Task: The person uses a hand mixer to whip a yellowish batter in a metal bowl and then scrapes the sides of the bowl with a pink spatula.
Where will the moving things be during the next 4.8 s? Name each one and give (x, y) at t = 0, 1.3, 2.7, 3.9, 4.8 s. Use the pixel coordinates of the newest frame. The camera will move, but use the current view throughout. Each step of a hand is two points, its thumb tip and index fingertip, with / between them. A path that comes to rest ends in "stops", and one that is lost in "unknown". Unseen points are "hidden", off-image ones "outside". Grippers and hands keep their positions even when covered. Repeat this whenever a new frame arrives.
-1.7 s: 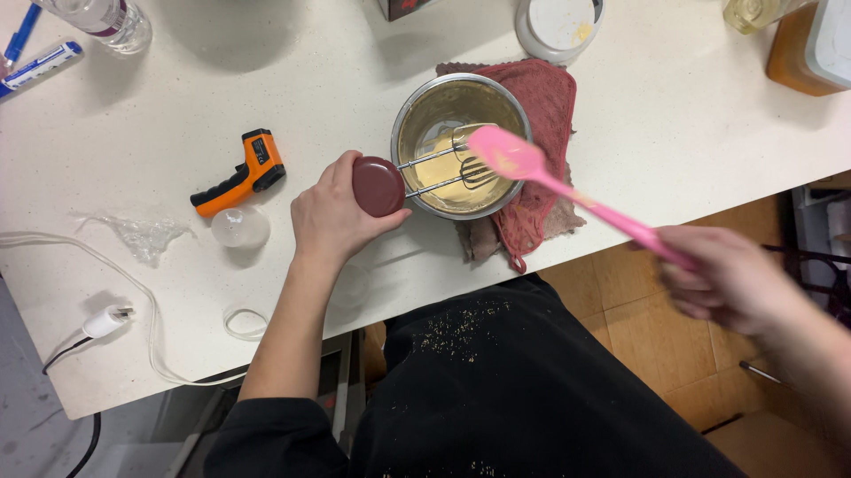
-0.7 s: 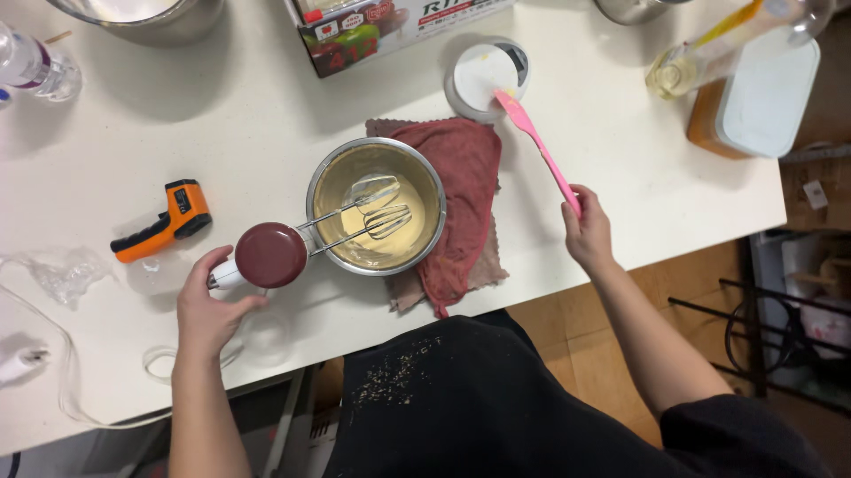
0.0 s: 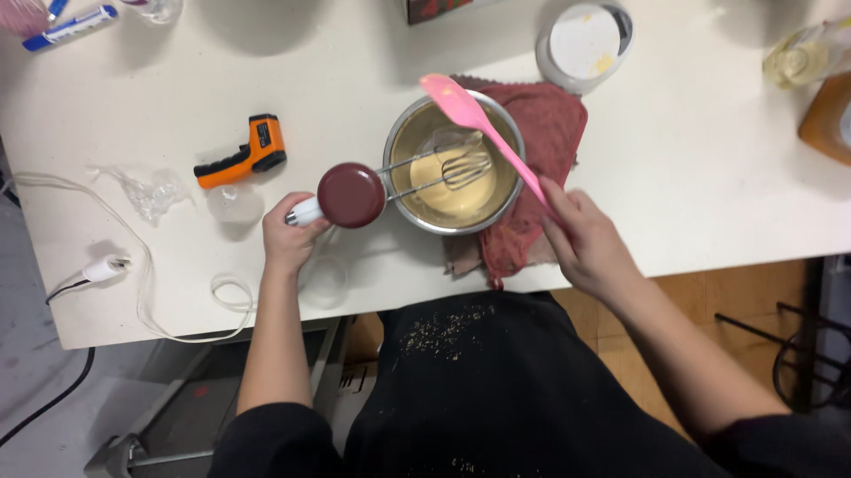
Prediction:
white and maroon hand mixer: (347, 197) (346, 192) (347, 199) (338, 208) (347, 221)
pink spatula: (495, 139) (566, 227) (465, 172) (616, 159) (570, 119)
left hand: (336, 220)/(317, 203) (337, 216)/(320, 205) (340, 226)/(319, 214) (328, 232)/(313, 223) (300, 265)/(311, 257)
right hand: (544, 224)/(541, 180) (583, 301)/(588, 269) (522, 256)/(514, 210) (630, 219)/(616, 199) (535, 147)/(511, 153)

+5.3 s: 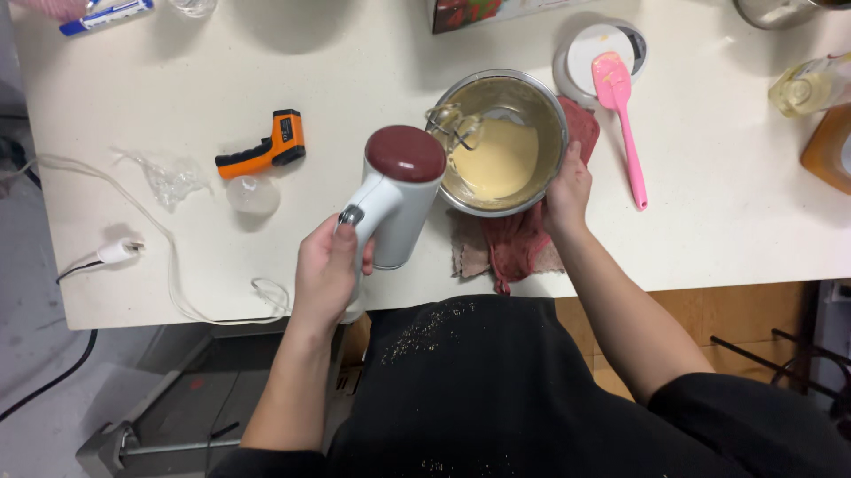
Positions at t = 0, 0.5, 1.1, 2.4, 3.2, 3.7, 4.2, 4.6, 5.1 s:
white and maroon hand mixer: (396, 193) (439, 201) (425, 212) (448, 190) (460, 186) (461, 195) (474, 200) (465, 181) (465, 181)
metal mixing bowl: (497, 142) (490, 143) (474, 150) (479, 147) (479, 146) (487, 136) (491, 132) (497, 122) (491, 129)
left hand: (343, 221)/(372, 231) (405, 233)/(421, 231) (416, 243)/(410, 244) (436, 199)/(426, 215) (457, 187)/(441, 215) (442, 191)/(433, 232) (442, 190)/(452, 228) (462, 181)/(444, 208) (470, 187)/(446, 212)
right hand: (574, 141)/(543, 140) (563, 148)/(531, 149) (544, 158)/(523, 172) (547, 150)/(526, 168) (532, 149)/(525, 169) (550, 137)/(531, 151) (554, 137)/(530, 150) (562, 130)/(531, 139) (561, 120)/(533, 136)

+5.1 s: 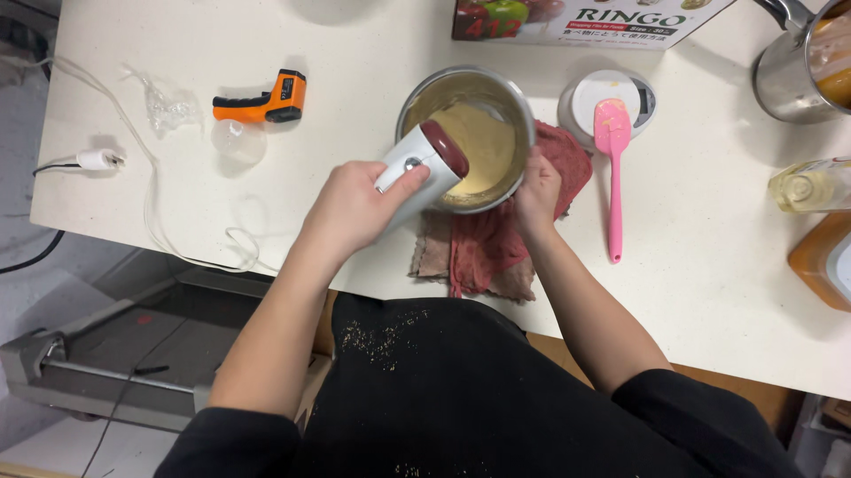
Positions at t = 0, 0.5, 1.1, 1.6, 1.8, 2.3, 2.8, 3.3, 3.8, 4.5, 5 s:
white and maroon hand mixer: (419, 170) (410, 175) (421, 172) (430, 176) (459, 208) (472, 222) (475, 221) (432, 226) (445, 233) (473, 237) (524, 259)
metal mixing bowl: (465, 139) (457, 139) (468, 129) (471, 133) (510, 158) (500, 221) (498, 221) (500, 224) (500, 224) (500, 224) (513, 227)
small clear cup: hidden (307, 250) (307, 250) (307, 250) (307, 250) (307, 250) hidden hidden hidden (635, 339) (639, 357)
left hand: (419, 175)/(398, 198) (382, 158)/(388, 202) (411, 168)/(403, 208) (411, 169)/(405, 212) (442, 217)/(435, 240) (469, 232)/(443, 252) (495, 209)/(461, 240) (482, 196)/(417, 223) (508, 222)/(455, 226) (494, 233)/(445, 242) (525, 275)/(487, 291)
right hand: (536, 149)/(510, 160) (512, 152)/(509, 175) (534, 143)/(511, 151) (538, 147)/(518, 160) (595, 175)/(567, 168) (576, 235)/(547, 230) (590, 231)/(554, 241) (571, 282)/(551, 286) (297, 299)/(293, 258) (612, 330)/(664, 331) (564, 245)/(558, 242)

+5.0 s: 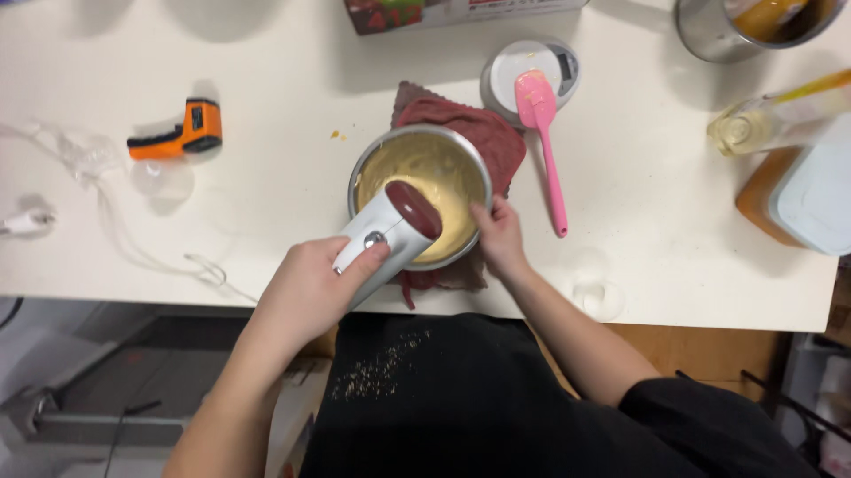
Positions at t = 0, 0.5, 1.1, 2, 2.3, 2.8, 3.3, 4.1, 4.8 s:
white and maroon hand mixer: (390, 232) (351, 203) (321, 196) (341, 220) (365, 185) (324, 204) (374, 193) (374, 181) (319, 216)
metal mixing bowl: (420, 198) (418, 184) (407, 179) (409, 177) (412, 176) (412, 180) (409, 172) (411, 179) (390, 179)
left hand: (384, 250)/(364, 272) (341, 211)/(340, 234) (313, 213)/(298, 232) (325, 243)/(314, 258) (353, 204)/(337, 228) (320, 228)/(298, 242) (371, 218)/(346, 237) (365, 205)/(346, 221) (310, 245)/(297, 265)
right hand: (472, 206)/(469, 204) (472, 183)/(471, 195) (474, 180)/(461, 194) (486, 193)/(471, 196) (481, 184)/(458, 188) (495, 183)/(462, 198) (488, 179)/(461, 181) (487, 182)/(460, 185) (464, 184)/(444, 201)

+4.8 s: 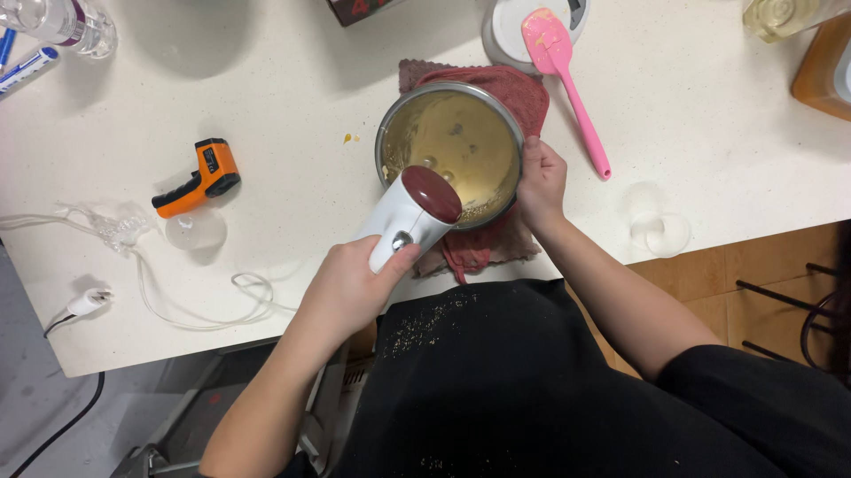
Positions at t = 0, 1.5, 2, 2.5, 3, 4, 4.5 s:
white and maroon hand mixer: (411, 216) (436, 179) (435, 178) (436, 176) (443, 170) (435, 169) (444, 173)
left hand: (415, 249)/(399, 270) (437, 227)/(397, 221) (435, 223)/(399, 219) (437, 219)/(403, 221) (442, 193)/(430, 216) (423, 197)/(399, 202) (402, 217)/(432, 211)

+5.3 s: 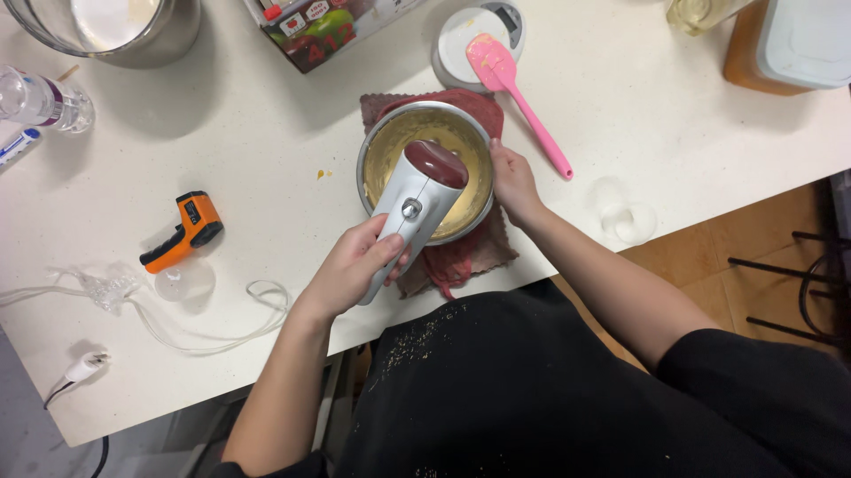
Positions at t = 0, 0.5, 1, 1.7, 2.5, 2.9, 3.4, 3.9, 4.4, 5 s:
white and maroon hand mixer: (419, 199) (419, 227) (426, 249) (420, 234) (393, 264) (369, 253) (399, 248) (404, 265) stops
metal mixing bowl: (428, 174) (419, 184) (420, 197) (425, 182) (413, 193) (414, 191) (416, 194) (406, 188) stops
left hand: (398, 236)/(416, 234) (424, 277)/(409, 273) (462, 309)/(417, 295) (429, 262)/(412, 270) (416, 296)/(381, 310) (412, 291)/(359, 294) (413, 278)/(374, 280) (392, 283)/(401, 303) (436, 291)/(415, 303) (433, 295)/(407, 311)
right hand: (496, 140)/(475, 162) (480, 148)/(479, 169) (471, 147)/(479, 169) (486, 133)/(470, 155) (455, 149)/(472, 168) (453, 148)/(471, 167) (453, 150)/(471, 168) (457, 156)/(473, 172) (457, 148)/(472, 165) (457, 147)/(469, 167)

